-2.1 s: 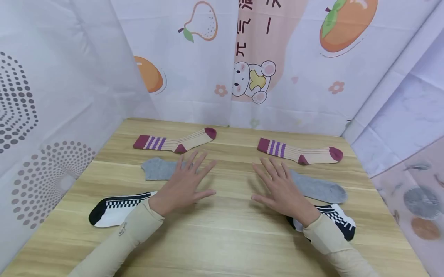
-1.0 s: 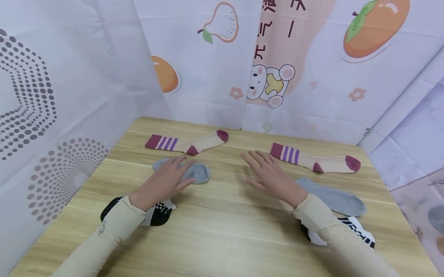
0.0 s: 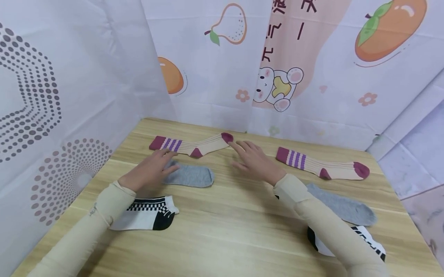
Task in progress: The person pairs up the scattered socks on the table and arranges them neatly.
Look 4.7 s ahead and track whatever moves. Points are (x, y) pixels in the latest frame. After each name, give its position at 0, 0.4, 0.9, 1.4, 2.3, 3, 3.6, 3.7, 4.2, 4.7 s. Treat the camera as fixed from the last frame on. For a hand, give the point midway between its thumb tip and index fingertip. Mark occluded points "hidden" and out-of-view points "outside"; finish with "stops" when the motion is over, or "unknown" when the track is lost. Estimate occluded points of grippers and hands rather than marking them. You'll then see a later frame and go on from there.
beige sock with purple stripes: (193, 147) (193, 147) (193, 147) (193, 147) (194, 147) (204, 141) (223, 151) (226, 152) (234, 158) (242, 171)
left hand: (175, 161) (168, 152) (165, 143) (161, 140) (154, 138) (156, 136) (172, 143) (175, 144) (181, 148) (186, 161)
right hand: (228, 153) (224, 147) (221, 140) (218, 138) (226, 139) (248, 133) (272, 146) (276, 149) (287, 156) (297, 170)

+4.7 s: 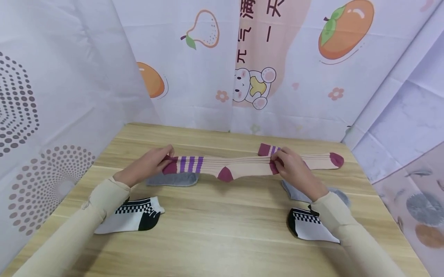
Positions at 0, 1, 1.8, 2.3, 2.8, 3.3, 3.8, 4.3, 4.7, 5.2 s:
beige sock with purple stripes: (222, 167) (232, 201) (233, 236) stops
left hand: (168, 161) (174, 189) (175, 217) (177, 221) (180, 219) (184, 208) (201, 188) (230, 174) (246, 166) (256, 160)
right hand: (274, 162) (289, 201) (290, 233) (280, 233) (282, 233) (288, 222) (313, 193) (330, 182) (335, 174) (336, 162)

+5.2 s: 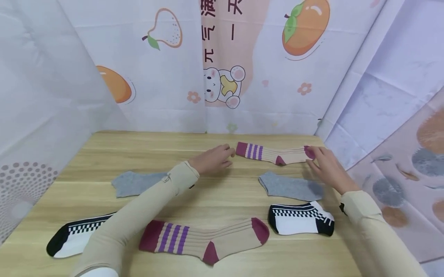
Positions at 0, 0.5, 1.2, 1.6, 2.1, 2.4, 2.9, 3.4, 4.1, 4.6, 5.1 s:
beige sock with purple stripes: (277, 155) (277, 155) (277, 155) (277, 155) (276, 156) (274, 156) (272, 154) (267, 154) (257, 159) (242, 173) (221, 196)
left hand: (231, 160) (237, 153) (244, 145) (242, 146) (241, 146) (238, 145) (232, 142) (226, 142) (211, 148) (195, 162) (169, 186)
right hand: (308, 155) (308, 151) (307, 153) (308, 154) (313, 155) (316, 153) (317, 151) (314, 152) (307, 156) (295, 169) (277, 191)

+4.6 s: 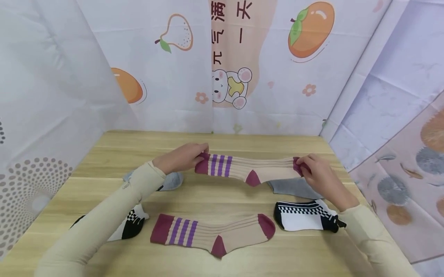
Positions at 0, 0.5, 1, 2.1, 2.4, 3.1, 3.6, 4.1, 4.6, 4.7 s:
beige sock with purple stripes: (216, 236) (216, 236) (216, 236) (221, 248) (225, 236) (228, 201) (226, 176) (226, 166) (228, 154) (228, 153)
beige sock with purple stripes: (250, 170) (230, 191) (216, 219) (218, 227) (222, 218) (227, 188) (225, 166) (225, 158) (227, 147) (227, 145)
left hand: (203, 159) (179, 181) (160, 209) (199, 246) (204, 234) (214, 203) (214, 180) (213, 166) (215, 154) (215, 152)
right hand: (301, 167) (284, 188) (270, 211) (241, 248) (243, 239) (239, 206) (236, 177) (240, 164) (242, 151) (242, 149)

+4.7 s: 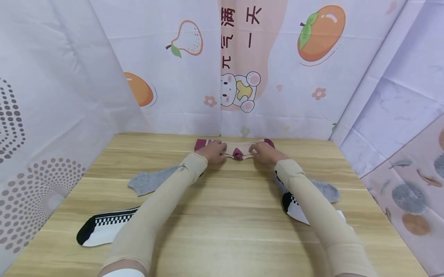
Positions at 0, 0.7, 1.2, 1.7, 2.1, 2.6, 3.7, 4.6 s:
left hand: (223, 155) (223, 146) (218, 152) (205, 159) (185, 169) (141, 173) (126, 186) (132, 181)
right hand: (250, 153) (253, 148) (244, 153) (230, 159) (215, 164) (190, 169) (182, 176) (193, 175)

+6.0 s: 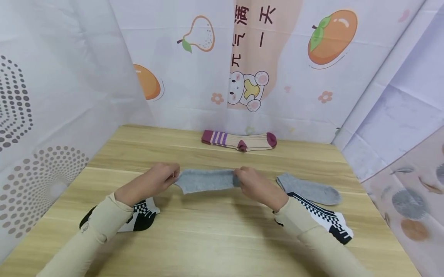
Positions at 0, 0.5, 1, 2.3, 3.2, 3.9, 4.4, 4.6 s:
gray ankle sock: (206, 181) (223, 194) (237, 213) (239, 229) stops
left hand: (174, 180) (188, 193) (202, 207) (219, 208) (236, 190) (271, 182) (285, 177) (284, 178)
right hand: (237, 181) (256, 195) (271, 216) (290, 221) (344, 203) (347, 196) (338, 194) (338, 198)

